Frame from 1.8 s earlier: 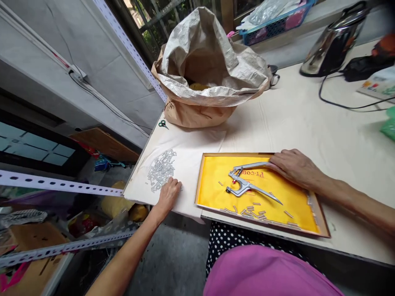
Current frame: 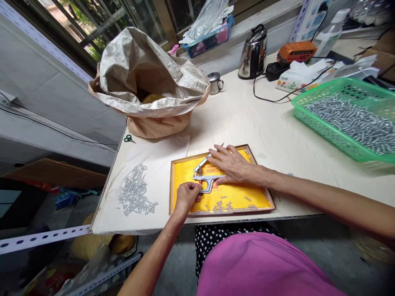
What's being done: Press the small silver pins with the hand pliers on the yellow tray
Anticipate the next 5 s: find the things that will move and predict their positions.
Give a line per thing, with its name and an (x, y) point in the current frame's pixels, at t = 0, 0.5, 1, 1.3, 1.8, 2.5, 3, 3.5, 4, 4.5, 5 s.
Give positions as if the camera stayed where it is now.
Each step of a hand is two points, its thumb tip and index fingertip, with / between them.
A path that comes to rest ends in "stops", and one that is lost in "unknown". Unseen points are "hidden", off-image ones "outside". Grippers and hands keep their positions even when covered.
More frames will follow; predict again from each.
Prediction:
silver hand pliers: (208, 177) (207, 175) (211, 176) (213, 173) (209, 182) (224, 165) (212, 173) (201, 179) (201, 178) (202, 181) (203, 181)
left hand: (200, 187)/(201, 190) (202, 184)/(199, 179) (209, 181)/(207, 167) (214, 177)/(209, 172) (205, 161)/(208, 162) (180, 192)/(184, 189) (148, 208)/(152, 208) (150, 200)/(151, 202) (195, 186)/(194, 189) (200, 190)/(198, 194) (199, 191)/(197, 198)
right hand: (215, 182)/(208, 160) (213, 178)/(208, 163) (219, 171)/(210, 165) (220, 170)/(220, 173) (224, 177)/(222, 178) (237, 173)/(237, 170) (225, 178)/(225, 175) (218, 177)/(217, 179) (217, 174)/(215, 175) (217, 178)/(217, 181) (214, 179)/(214, 177)

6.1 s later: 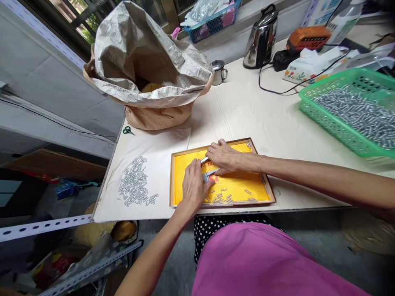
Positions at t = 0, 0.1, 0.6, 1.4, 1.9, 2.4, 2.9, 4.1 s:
small silver pin: hidden hidden hidden hidden hidden (198, 177) (199, 177) (198, 185)
left hand: (209, 178)/(201, 163) (214, 174)/(208, 157) (215, 173)/(213, 162) (161, 186)/(165, 186) (156, 195)/(158, 195) (198, 177)/(198, 177) (198, 177)/(199, 178) (197, 183)/(197, 188)

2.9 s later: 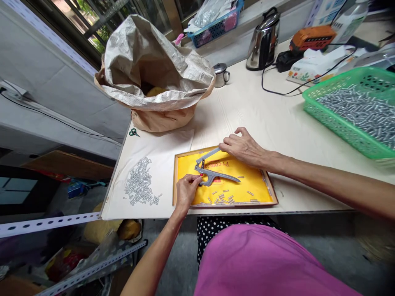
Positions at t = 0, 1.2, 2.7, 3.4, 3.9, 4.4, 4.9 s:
silver hand pliers: (210, 172) (210, 179) (209, 186) (210, 182) (216, 170) (211, 175) (233, 165)
small silver pin: (202, 178) (200, 185) (199, 192) hidden hidden hidden hidden
left hand: (200, 178)/(201, 178) (200, 183)/(200, 188) (197, 191)/(198, 194) (211, 186)/(210, 166) (217, 172)/(213, 167) (208, 154)/(209, 153) (196, 160)/(203, 159)
right hand: (226, 145)/(224, 150) (219, 186)/(215, 155) (218, 195)/(217, 166) (217, 180)/(203, 165) (225, 164)/(224, 166) (230, 172)/(229, 173) (257, 168)/(255, 172)

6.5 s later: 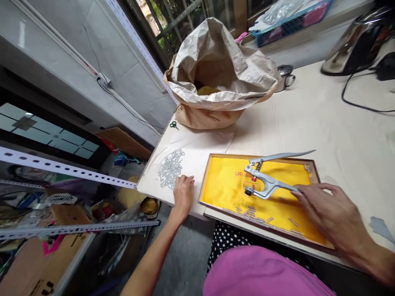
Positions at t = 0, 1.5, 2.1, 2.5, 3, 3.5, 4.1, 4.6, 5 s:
silver hand pliers: (267, 178) (238, 182) (239, 184) (239, 183) (246, 185) (251, 182) (243, 178) (237, 185) (237, 185)
left hand: (194, 181)/(196, 179) (232, 193)/(227, 196) (233, 192)/(226, 196) (229, 190)/(225, 194) (245, 192)/(245, 171) (248, 186)/(249, 179) (255, 194)/(258, 194) (180, 181)/(178, 184) (179, 180)/(180, 181)
right hand: (294, 197)/(290, 194) (256, 185)/(256, 187) (246, 189)/(239, 163) (248, 190)/(249, 171) (253, 194)/(252, 175) (253, 182)/(255, 180) (263, 171)/(262, 172) (244, 192)/(251, 190) (245, 191)/(248, 193)

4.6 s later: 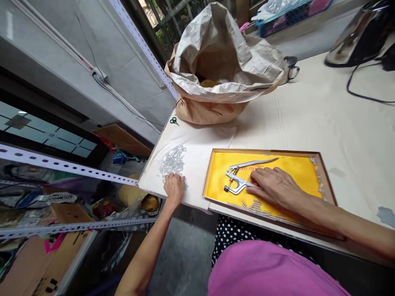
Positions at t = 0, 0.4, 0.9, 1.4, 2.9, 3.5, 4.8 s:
small silver pin: hidden hidden hidden (225, 181) (236, 184) stops
left hand: (182, 177)/(180, 180) (181, 177)/(182, 178) (178, 175)/(181, 178) (227, 182)/(224, 182) (239, 183)/(235, 184) (239, 185)/(232, 188) (239, 184)/(232, 188)
right hand: (248, 186)/(255, 184) (249, 185)/(252, 187) (248, 185)/(250, 186) (252, 181)/(251, 186) (260, 179)/(260, 183) (254, 178)/(256, 178) (252, 182)/(252, 162)

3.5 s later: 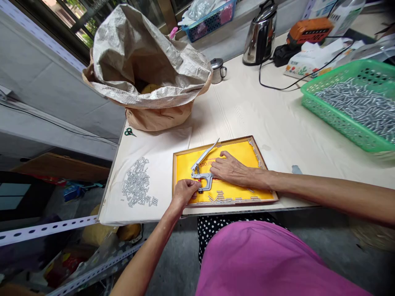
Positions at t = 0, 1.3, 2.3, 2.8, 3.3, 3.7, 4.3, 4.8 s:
left hand: (203, 183)/(199, 189) (202, 183)/(198, 189) (214, 175)/(211, 172) (175, 180)/(176, 174) (146, 192)/(148, 191) (146, 190)/(150, 190) (193, 184)/(191, 186) (196, 180)/(194, 181)
right hand: (213, 173)/(216, 173) (213, 177)/(209, 159) (217, 170)/(217, 171) (218, 174)/(210, 170) (218, 175)/(209, 172) (218, 175)/(208, 171) (215, 174)/(215, 176) (220, 170)/(219, 172)

